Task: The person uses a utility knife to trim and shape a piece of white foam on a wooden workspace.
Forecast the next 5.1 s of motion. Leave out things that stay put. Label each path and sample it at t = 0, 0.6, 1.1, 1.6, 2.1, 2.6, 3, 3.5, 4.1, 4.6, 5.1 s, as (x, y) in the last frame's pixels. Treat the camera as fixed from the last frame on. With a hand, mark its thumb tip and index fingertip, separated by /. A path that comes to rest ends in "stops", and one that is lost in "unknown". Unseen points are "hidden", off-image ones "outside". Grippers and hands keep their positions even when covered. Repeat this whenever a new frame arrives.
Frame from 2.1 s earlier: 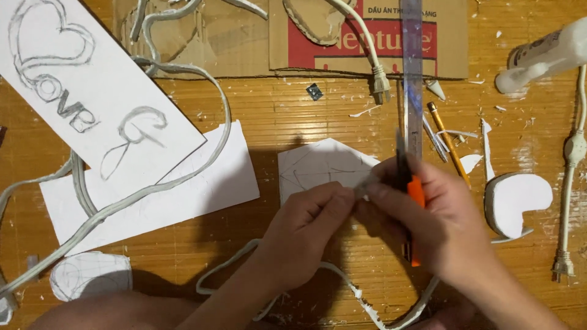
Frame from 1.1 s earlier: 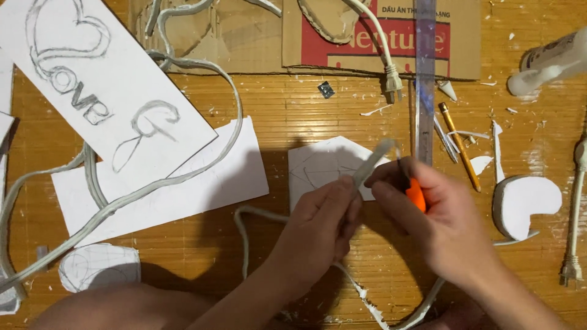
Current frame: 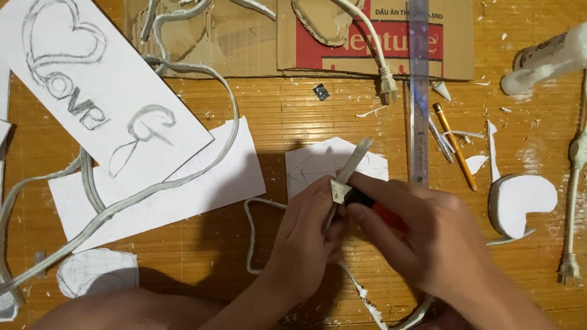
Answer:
orange and black utility knife: (374, 207) (386, 204) (381, 199) (378, 201) (384, 202) (381, 201) (382, 198) (388, 201) stops
short gray flat cable: (342, 179) (356, 179) (352, 175) (350, 172) (354, 173) (352, 172) (353, 171) (359, 174) stops
left hand: (323, 189)/(353, 196) (345, 193)/(362, 208) (340, 197)/(355, 207) (342, 206)/(359, 196) (348, 207)/(363, 200) (349, 205)/(360, 201) (348, 199)/(360, 199) (352, 207)/(362, 204) (349, 202)/(360, 197) (350, 207)/(362, 205) (350, 205)/(364, 194)
right hand: (357, 219)/(359, 185) (362, 213)/(355, 201) (357, 207)/(352, 184) (356, 207)/(353, 180) (362, 212)/(358, 180) (362, 212)/(359, 177) (358, 204)/(357, 176) (365, 214)/(360, 193) (364, 211)/(361, 185) (363, 212)/(358, 204) (366, 212)/(359, 195)

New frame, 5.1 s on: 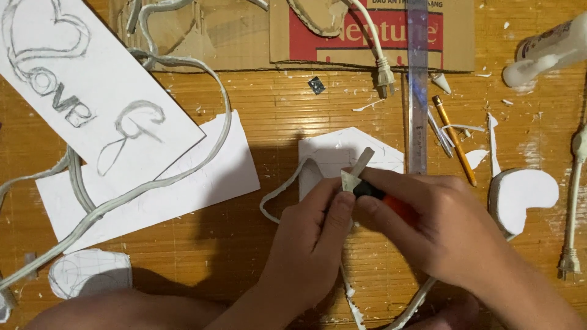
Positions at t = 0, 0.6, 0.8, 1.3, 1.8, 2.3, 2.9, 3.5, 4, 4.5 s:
left hand: (348, 203)/(363, 191) (346, 203)/(360, 201) (345, 202)/(361, 197) (346, 201)/(360, 191) (345, 200)/(360, 198) (347, 200)/(355, 190) (346, 200)/(359, 195) (343, 196)/(354, 201) stops
right hand: (364, 210)/(358, 193) (363, 209)/(356, 186) (358, 209)/(355, 179) (364, 211)/(359, 192) (360, 208)/(366, 219) (361, 207)/(368, 220) (364, 211)/(363, 197) (359, 209)/(362, 198) (358, 203)/(363, 220) (362, 206)/(365, 207)

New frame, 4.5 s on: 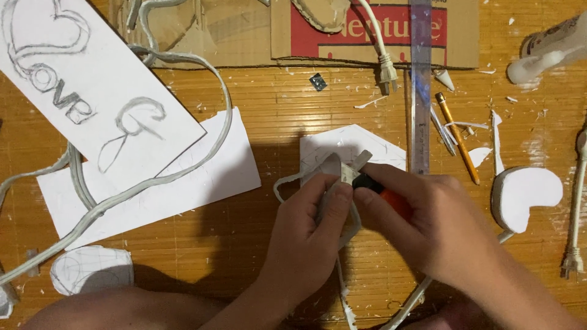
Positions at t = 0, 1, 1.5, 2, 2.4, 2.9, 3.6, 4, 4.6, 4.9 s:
orange and black utility knife: (382, 193) (379, 196) (380, 194) (383, 198) (398, 188) (386, 201) (393, 185) (392, 188) (407, 177) (403, 179)
short gray flat cable: (355, 168) (350, 168) (351, 168) (353, 174) (320, 173) (315, 188) (330, 169) (342, 164) (359, 174) (358, 171)
left hand: (344, 193)/(356, 198) (343, 194)/(360, 196) (343, 191)/(355, 206) (346, 197)/(354, 217) (320, 177)/(332, 193) (312, 171)/(342, 184) (332, 168)/(363, 158) (341, 179)/(353, 177) (352, 194)/(370, 189) (354, 192)/(360, 195)
right hand: (362, 204)/(366, 206) (359, 208)/(356, 208) (358, 205)/(366, 217) (365, 213)/(366, 209) (378, 199)/(361, 199) (378, 220)/(376, 220) (380, 199)/(372, 175) (371, 178)/(352, 155) (376, 164)/(374, 180) (364, 183)/(361, 187)

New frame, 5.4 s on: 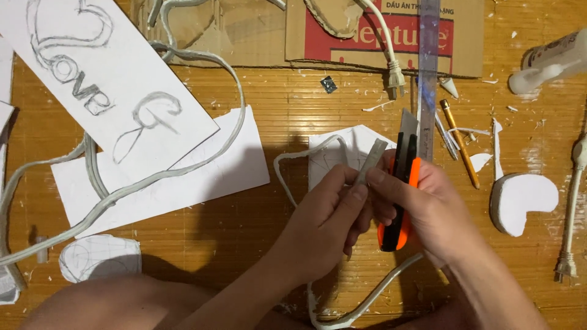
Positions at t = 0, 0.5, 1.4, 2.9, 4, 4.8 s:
orange and black utility knife: (404, 182) (404, 183) (407, 180) (417, 182) (418, 177) (419, 182)
left hand: (362, 190)/(371, 196) (363, 196)/(365, 195) (362, 191)/(368, 201) (368, 189)/(386, 204) (366, 197)/(370, 200) (367, 193)/(373, 202)
right hand: (372, 181)/(375, 180) (370, 178)/(372, 200) (375, 177)/(376, 196) (376, 187)/(387, 207) (373, 177)/(372, 183) (386, 178)/(384, 184)

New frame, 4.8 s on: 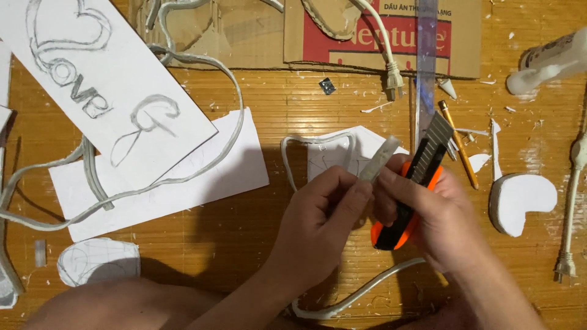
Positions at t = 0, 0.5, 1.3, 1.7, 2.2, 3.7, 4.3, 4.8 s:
short gray flat cable: (371, 171) (373, 169) (382, 174) (385, 179) (377, 173) (370, 172) stops
left hand: (366, 195)/(371, 204) (364, 194)/(370, 204) (373, 202)/(371, 203) (375, 205)/(378, 204) (367, 196)/(365, 204) (365, 191)/(370, 197) (367, 200)/(368, 206) (367, 194)/(369, 197)
right hand: (385, 180)/(383, 185) (390, 186)/(385, 181) (392, 190)/(400, 187) (397, 195)/(394, 197) (389, 184)/(390, 182) (385, 181)/(382, 183) (386, 182)/(385, 188) (393, 181)/(388, 187)

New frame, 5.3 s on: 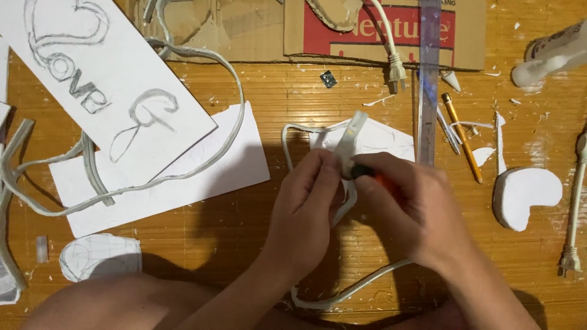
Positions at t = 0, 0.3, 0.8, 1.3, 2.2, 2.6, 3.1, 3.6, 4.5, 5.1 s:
orange and black utility knife: (378, 180) (376, 182) (377, 183) (380, 182) (381, 180) (382, 181) (381, 181) (381, 181) (423, 172) (383, 182)
short gray flat cable: (344, 151) (346, 153) (345, 153) (349, 153) (352, 153) (352, 153) (354, 154) (354, 153) (340, 151) (357, 156)
left hand: (331, 166)/(349, 178) (329, 166)/(342, 187) (325, 162)/(340, 194) (337, 168)/(348, 193) (338, 167)/(349, 196) (341, 169)/(355, 191) (337, 168)/(353, 193) (337, 166)/(352, 193) (323, 154)/(342, 191) (337, 167)/(344, 199)
right hand: (357, 186)/(343, 190) (355, 189)/(346, 161) (358, 190)/(346, 157) (360, 187)/(355, 156) (363, 182)/(355, 163) (363, 186)/(356, 161) (366, 189)/(356, 159) (363, 187)/(352, 170) (430, 138)/(407, 195) (361, 188)/(351, 188)

